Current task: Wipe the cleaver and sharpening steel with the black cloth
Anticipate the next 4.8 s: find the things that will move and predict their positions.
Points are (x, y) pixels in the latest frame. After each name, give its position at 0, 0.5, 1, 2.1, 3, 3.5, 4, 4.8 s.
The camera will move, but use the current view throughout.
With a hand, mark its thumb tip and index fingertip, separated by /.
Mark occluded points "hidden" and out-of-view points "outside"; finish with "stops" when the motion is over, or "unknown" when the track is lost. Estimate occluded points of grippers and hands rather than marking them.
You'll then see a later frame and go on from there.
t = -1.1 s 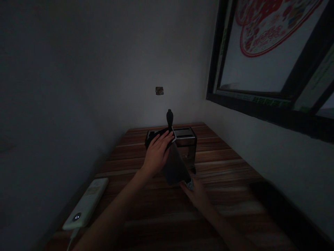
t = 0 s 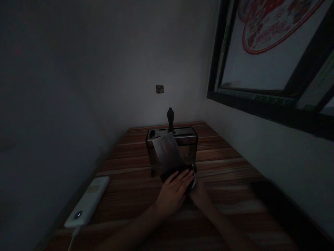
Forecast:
black cloth: (178, 177) (179, 178) (178, 176) (161, 140) (177, 174) (180, 179) (179, 177) (165, 145)
left hand: (183, 190)/(193, 177) (185, 192)/(195, 180) (182, 189)/(193, 177) (169, 148)/(176, 137) (181, 186)/(192, 174) (185, 193)/(196, 181) (185, 191)/(195, 179) (172, 155)/(180, 144)

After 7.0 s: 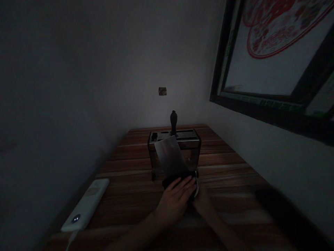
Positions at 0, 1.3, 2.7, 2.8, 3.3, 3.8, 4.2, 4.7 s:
steel cleaver: (174, 164) (175, 166) (174, 165) (174, 165) (181, 160) (182, 156) (180, 161) (180, 163)
black cloth: (180, 184) (164, 143) (180, 185) (180, 185) (161, 189) (168, 195) stops
left hand: (186, 197)/(196, 187) (172, 151)/(180, 141) (185, 199)/(196, 188) (185, 199)/(196, 188) (155, 193)/(160, 180) (161, 185)/(164, 177) (159, 183)/(163, 179) (161, 183)/(164, 176)
right hand: (189, 189)/(184, 184) (184, 186)/(183, 179) (186, 195)/(183, 183) (187, 195)/(183, 183) (186, 190)/(187, 192) (189, 191)/(189, 179) (182, 193)/(185, 182) (177, 190)/(180, 182)

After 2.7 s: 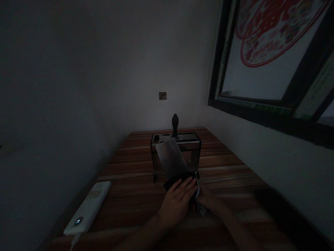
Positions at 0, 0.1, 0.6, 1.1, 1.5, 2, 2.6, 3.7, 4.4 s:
steel cleaver: (175, 166) (176, 166) (182, 161) (184, 157) (181, 163) stops
black cloth: (182, 185) (182, 186) (165, 189) (170, 196) (168, 194) (168, 195) (169, 194) (156, 132) (169, 144)
left hand: (187, 199)/(198, 188) (187, 199)/(198, 188) (159, 192)/(163, 180) (164, 186)/(166, 179) (161, 184)/(164, 180) (163, 184)/(166, 177) (163, 184)/(165, 177) (156, 140)/(156, 128) (174, 152)/(183, 138)
right hand: (188, 195)/(184, 184) (189, 195)/(185, 184) (188, 190)/(189, 192) (191, 191)/(190, 180) (184, 193)/(186, 183) (179, 191)/(182, 183) (179, 188)/(183, 178) (181, 187)/(182, 180) (182, 187)/(183, 177)

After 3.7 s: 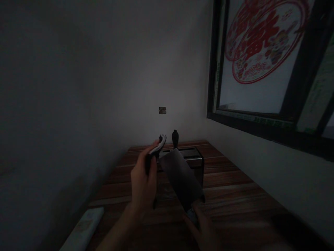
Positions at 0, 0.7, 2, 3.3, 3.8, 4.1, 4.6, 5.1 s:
black cloth: (155, 151) (170, 162) (192, 204) (174, 169) (192, 205) (192, 207) (170, 173) (159, 164)
left hand: (155, 159)/(156, 147) (175, 172)/(184, 155) (200, 220)/(209, 200) (182, 178)/(187, 160) (202, 221)/(210, 202) (202, 225)/(211, 205) (177, 186)/(185, 168) (170, 174)/(174, 157)

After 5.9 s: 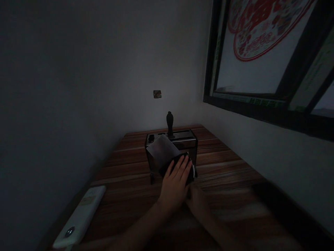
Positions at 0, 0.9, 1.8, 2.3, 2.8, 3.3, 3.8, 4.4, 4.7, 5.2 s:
steel cleaver: (170, 158) (170, 160) (175, 164) (170, 159) (173, 159) (173, 158) (177, 162) (174, 163) (175, 164) (171, 161)
black cloth: (178, 169) (180, 175) (155, 147) (174, 166) (185, 181) (183, 178) (157, 150) (153, 148) (160, 154) (185, 180)
left hand: (188, 181)/(192, 163) (188, 188)/(195, 171) (166, 157)/(169, 140) (185, 178)/(189, 161) (198, 195)/(201, 176) (193, 191)/(198, 174) (167, 161)/(172, 145) (164, 157)/(168, 141) (170, 164)/(176, 148) (195, 193)/(201, 177)
right hand: (186, 194)/(181, 187) (185, 192)/(182, 181) (180, 190)/(181, 184) (184, 193)/(182, 183) (189, 189)/(183, 185) (187, 193)/(183, 184) (180, 189)/(182, 182) (179, 190)/(181, 184) (180, 190)/(181, 184) (189, 192)/(182, 188)

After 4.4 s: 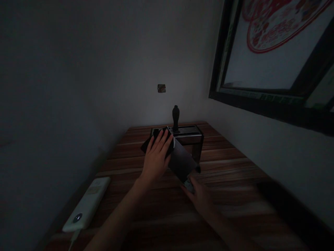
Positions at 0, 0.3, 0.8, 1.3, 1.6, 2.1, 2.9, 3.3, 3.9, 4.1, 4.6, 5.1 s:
steel cleaver: (178, 158) (178, 159) (175, 156) (174, 154) (176, 157) (178, 157) (174, 156) (175, 156) (175, 158) (179, 158) (178, 158) (172, 154)
black cloth: (158, 142) (165, 148) (189, 175) (187, 173) (170, 152) (160, 139) (190, 177) (190, 177) (173, 153) (163, 143) (160, 141) (177, 160)
left hand: (169, 152)/(174, 136) (175, 159)/(181, 142) (199, 188)/(206, 172) (196, 185)/(203, 171) (177, 162)/(186, 147) (170, 148)/(176, 133) (202, 191)/(207, 174) (201, 192)/(206, 174) (181, 166)/(189, 150) (174, 154)/(179, 138) (173, 150)/(175, 133) (192, 172)/(191, 152)
right hand: (183, 185)/(185, 179) (183, 184)/(184, 179) (192, 187)/(185, 183) (190, 188)/(186, 180) (184, 184)/(185, 178) (183, 184)/(185, 179) (193, 183)/(187, 178) (192, 185)/(188, 178) (184, 184)/(184, 178) (183, 184)/(184, 180) (184, 185)/(185, 180) (186, 187)/(184, 178)

